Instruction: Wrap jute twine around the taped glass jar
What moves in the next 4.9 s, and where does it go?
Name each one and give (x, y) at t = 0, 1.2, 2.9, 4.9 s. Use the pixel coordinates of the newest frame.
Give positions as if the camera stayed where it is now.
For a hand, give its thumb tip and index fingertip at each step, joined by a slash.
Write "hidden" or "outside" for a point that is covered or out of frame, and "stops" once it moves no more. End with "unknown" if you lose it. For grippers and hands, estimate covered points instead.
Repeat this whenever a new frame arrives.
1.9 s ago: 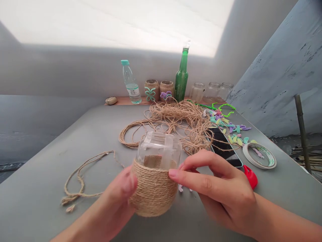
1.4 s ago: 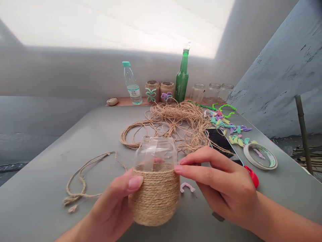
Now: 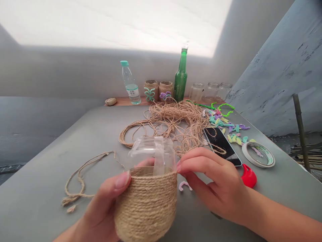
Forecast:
twine-wrapped glass jar with tape strips: (148, 190) (153, 182) (141, 180) hidden
left hand: (125, 174)/(158, 164) (144, 173)/(172, 159) (120, 172)/(150, 166) unknown
right hand: (189, 174)/(177, 174) (189, 179)/(177, 179) (185, 163)/(178, 157) (202, 129)/(202, 125)

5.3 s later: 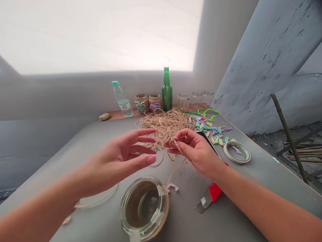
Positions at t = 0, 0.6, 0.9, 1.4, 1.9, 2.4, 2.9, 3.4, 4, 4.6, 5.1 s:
twine-wrapped glass jar with tape strips: (145, 208) (145, 208) (145, 208) (145, 208) (145, 208) (145, 208) (145, 208) (145, 208) (145, 208) (145, 208) (149, 197)
long tangled jute twine: (164, 128) (158, 123) (157, 125) (162, 128) (157, 130) (154, 132) (151, 132) (150, 132) (156, 129) (147, 134) (142, 136)
left hand: (153, 158)/(157, 133) (156, 109)/(157, 103) (155, 103)/(151, 106) (157, 143)/(158, 137) (147, 130)/(148, 123) (132, 132)/(134, 123) (130, 126)/(128, 122) (121, 117)/(117, 112) (161, 160)/(167, 162) (151, 169)/(152, 172) (142, 184)/(148, 179)
right hand: (173, 141)/(176, 141) (171, 147)/(172, 145) (177, 134)/(177, 134) (169, 149)/(164, 146) (159, 168)/(160, 175) (161, 166)/(163, 170) (159, 167)/(168, 170) (161, 164)/(167, 169) (162, 165)/(166, 161) (178, 227)/(148, 174) (168, 222)/(143, 179)

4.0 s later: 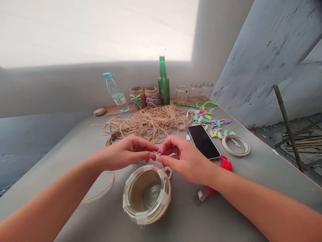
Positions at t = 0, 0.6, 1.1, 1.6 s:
twine-wrapped glass jar with tape strips: (147, 194) (147, 194) (146, 195) (147, 186)
long tangled jute twine: (150, 123) (141, 129) (135, 131) (135, 131)
left hand: (157, 155)/(163, 157) (145, 165)/(148, 167) (136, 179)/(143, 175) (133, 182)/(145, 168)
right hand: (157, 160)/(162, 156) (172, 221)/(142, 169) (163, 216)/(137, 175) (159, 209)/(145, 160)

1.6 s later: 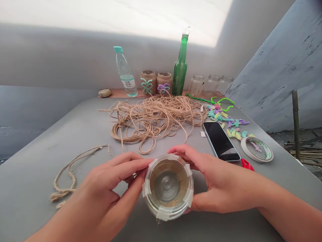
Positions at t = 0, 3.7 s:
twine-wrapped glass jar with tape strips: (168, 187) (172, 164)
left hand: (151, 179)/(166, 164) (155, 186)/(151, 159)
right hand: (183, 217)/(163, 154) (170, 209)/(170, 146)

